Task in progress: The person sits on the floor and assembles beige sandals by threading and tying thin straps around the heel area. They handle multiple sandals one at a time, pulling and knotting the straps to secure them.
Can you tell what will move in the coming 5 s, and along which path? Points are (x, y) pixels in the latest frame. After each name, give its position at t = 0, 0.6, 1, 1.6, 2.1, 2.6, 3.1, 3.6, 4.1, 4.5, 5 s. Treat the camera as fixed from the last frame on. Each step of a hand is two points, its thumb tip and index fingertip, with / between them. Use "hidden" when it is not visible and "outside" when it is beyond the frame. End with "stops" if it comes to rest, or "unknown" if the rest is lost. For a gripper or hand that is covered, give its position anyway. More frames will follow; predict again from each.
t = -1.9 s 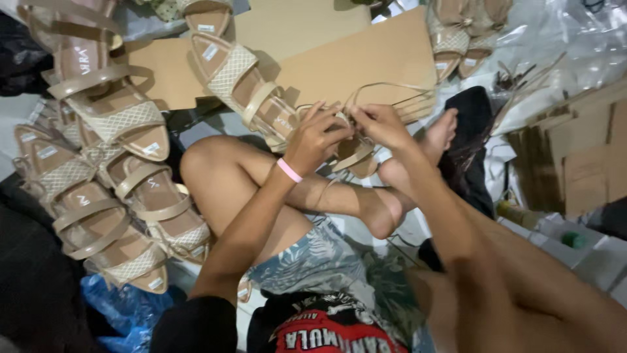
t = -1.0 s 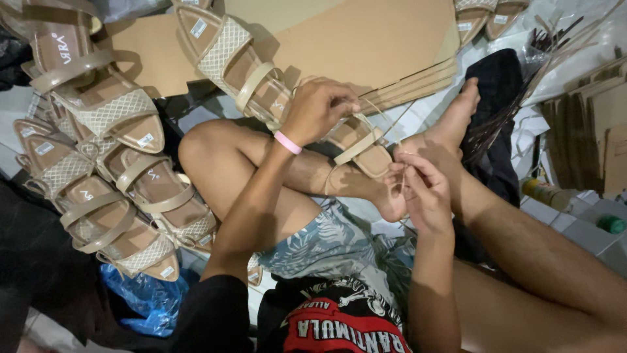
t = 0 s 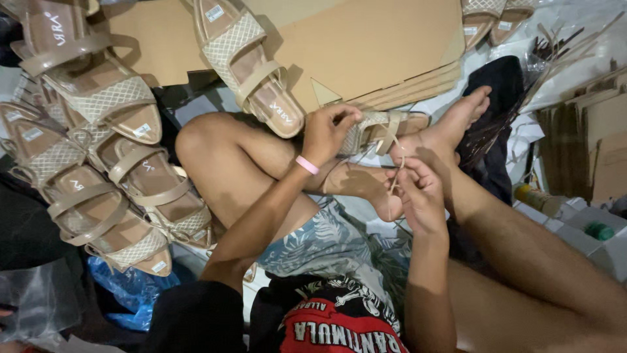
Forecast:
beige sandal with woven band: (377, 131) (389, 135) (391, 118) (390, 104) (389, 107) (387, 107) (377, 105) (376, 106) (377, 111) (377, 110) (381, 117)
thin beige strap: (391, 135) (406, 126) (428, 110) (446, 99) (417, 144) (396, 108) (386, 96) (391, 98) (396, 97) (422, 124) (404, 110)
left hand: (358, 116)/(359, 115) (369, 127)/(368, 121) (401, 86)/(403, 83) (409, 78)/(406, 74) (402, 80)/(401, 76) (399, 84)/(398, 78) (396, 85)/(393, 77) (386, 88)/(386, 80) (381, 89)/(382, 85) (383, 84)/(382, 83) (388, 92)/(385, 85)
right hand: (402, 173)/(398, 164) (419, 169)/(412, 167) (409, 157)/(403, 156) (446, 139)/(434, 142) (440, 215)/(435, 206) (388, 129)/(389, 123) (373, 110)/(371, 106) (379, 105)/(391, 100) (400, 108)/(405, 102) (468, 161)/(474, 149) (410, 128)/(418, 111)

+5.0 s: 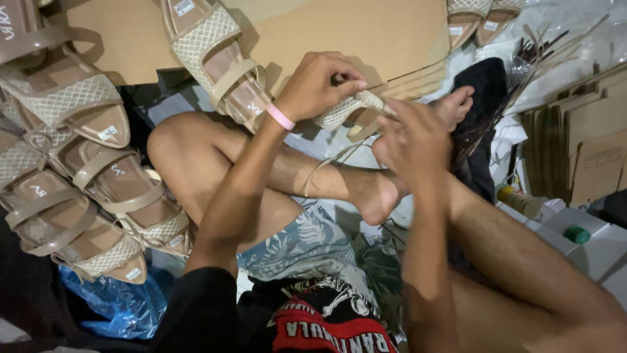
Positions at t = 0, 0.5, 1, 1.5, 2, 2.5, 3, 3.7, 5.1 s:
beige sandal with woven band: (357, 111) (355, 114) (363, 111) (359, 107) (359, 111) (362, 110) (364, 107) (372, 126) (386, 134)
thin beige strap: (378, 104) (366, 98) (371, 106) (373, 89) (375, 93) (378, 91) (369, 100) (351, 139) (363, 144)
left hand: (363, 87)/(361, 79) (354, 107)/(362, 86) (358, 107)/(365, 82) (358, 89)/(369, 49) (353, 94)/(359, 75) (361, 88)/(362, 73) (361, 82)/(356, 76) (332, 125)/(330, 119) (343, 121)/(333, 121)
right hand: (384, 122)/(391, 106) (368, 117)/(363, 102) (377, 119)/(378, 110) (373, 111)/(374, 95) (373, 108)/(375, 96) (374, 106)/(375, 95) (372, 110)/(374, 102) (358, 152)/(357, 142) (373, 161)/(379, 151)

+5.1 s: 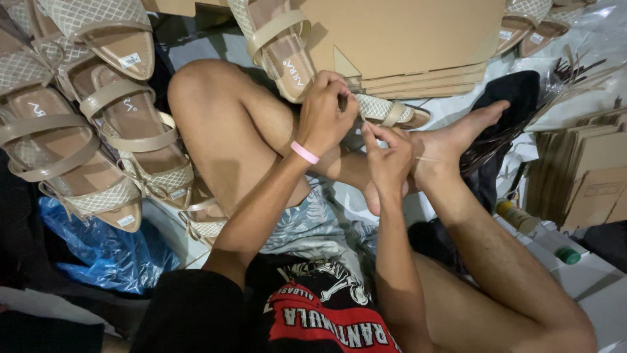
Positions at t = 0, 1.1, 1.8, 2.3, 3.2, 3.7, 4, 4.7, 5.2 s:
beige sandal with woven band: (377, 111) (382, 108) (387, 110) (389, 112) (402, 109) (433, 81) (412, 45) (399, 59) (398, 72)
thin beige strap: (362, 115) (368, 114) (375, 119) (379, 117) (400, 134) (425, 124) (403, 32) (407, 86) (455, 109)
left hand: (352, 96)/(345, 95) (358, 100)/(356, 100) (362, 102)/(359, 100) (368, 100)/(364, 95) (372, 105)/(374, 94) (420, 68)/(413, 63) (377, 25)/outside (405, 77)/(407, 18) (400, 82)/(407, 30)
right hand: (366, 128)/(371, 123) (373, 117)/(380, 118) (381, 129)/(388, 127) (385, 132)/(393, 132) (396, 151)/(392, 140) (390, 110)/(398, 90) (362, 82)/(371, 61) (425, 117)/(410, 117) (491, 127)/(485, 115)

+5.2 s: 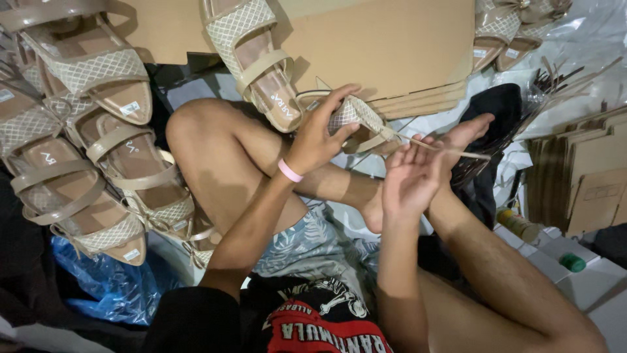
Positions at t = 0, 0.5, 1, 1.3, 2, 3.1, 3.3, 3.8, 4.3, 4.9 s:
thin beige strap: (411, 140) (392, 129) (377, 118) (373, 110) (371, 107) (369, 109) (364, 107) (361, 107) (358, 110) (363, 104)
left hand: (356, 127)/(355, 89) (361, 117)/(365, 109) (356, 115)/(353, 96) (353, 112)/(347, 86) (355, 108)/(352, 87) (350, 100)/(352, 87) (353, 98)/(356, 83) (337, 107)/(339, 98) (300, 130)/(315, 121) (339, 120)/(336, 113)
right hand: (442, 154)/(436, 144) (446, 131)/(468, 122) (408, 113)/(406, 98) (390, 116)/(386, 101) (385, 113)/(382, 101) (382, 115)/(381, 106) (375, 113)/(374, 103) (376, 102)/(374, 89) (374, 112)/(373, 100) (365, 106)/(364, 100)

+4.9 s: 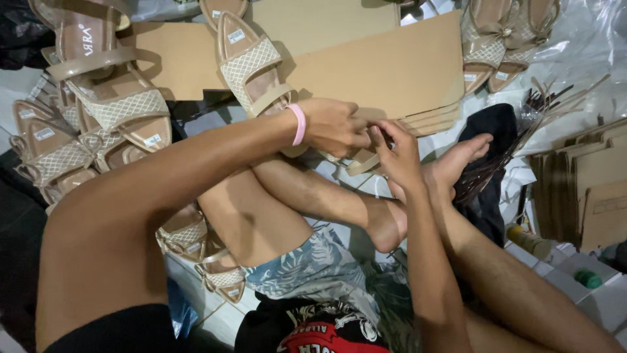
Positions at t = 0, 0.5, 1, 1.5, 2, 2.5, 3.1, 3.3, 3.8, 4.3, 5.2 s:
beige sandal with woven band: (353, 141) (349, 142) (344, 141) (345, 142) (344, 142) (344, 143) (345, 146) (346, 146) (349, 148) (348, 149) (343, 152)
thin beige strap: (370, 127) (365, 132) (358, 131) (357, 135) (353, 133) (352, 134) (356, 135) (357, 135) (363, 136) (357, 136) (353, 135)
left hand: (345, 145)/(342, 138) (335, 162)/(349, 157) (329, 153)/(341, 146) (329, 160)/(342, 143) (331, 153)/(339, 135) (335, 153)/(341, 136) (338, 151)/(345, 134) (341, 148)/(345, 133) (354, 144)/(354, 122) (335, 148)/(339, 142) (338, 133)/(337, 130)
right hand: (372, 129)/(371, 124) (373, 135)/(372, 123) (365, 133)/(365, 120) (363, 141)/(366, 124) (358, 141)/(359, 125) (360, 142)/(358, 128) (371, 140)/(368, 132) (372, 137)/(368, 132) (382, 136)/(374, 129) (370, 135)/(365, 123) (361, 126)/(361, 119)

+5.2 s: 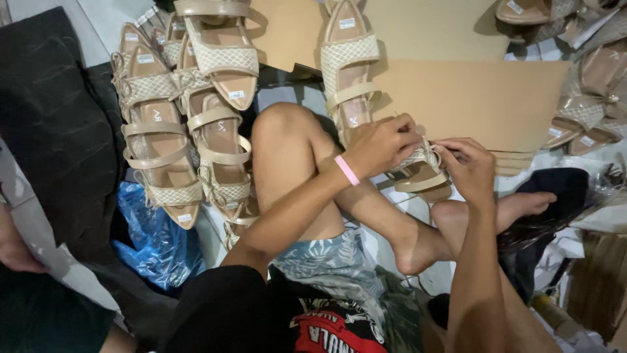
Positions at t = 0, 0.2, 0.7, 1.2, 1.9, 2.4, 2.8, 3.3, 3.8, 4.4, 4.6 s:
beige sandal with woven band: (411, 167) (412, 168) (410, 163) (410, 167) (407, 165) (404, 171) stops
thin beige strap: (428, 154) (429, 157) (422, 158) (426, 158) (415, 157) (415, 161) (417, 159) (417, 162) (411, 152) (416, 161) (418, 159)
left hand: (418, 147)/(416, 144) (416, 153)/(415, 146) (408, 159)/(412, 138) (422, 150)/(415, 145) (407, 146)/(403, 144) (415, 154)/(405, 147) stops
right hand: (437, 147)/(438, 141) (445, 151)/(448, 140) (429, 181)/(436, 175) (421, 168)/(428, 164) (413, 172)/(421, 171) (411, 173)/(420, 174) (412, 171)/(419, 174) (422, 173)/(429, 173) (411, 159)/(417, 157) (414, 175)/(424, 168) (413, 173)/(421, 171)

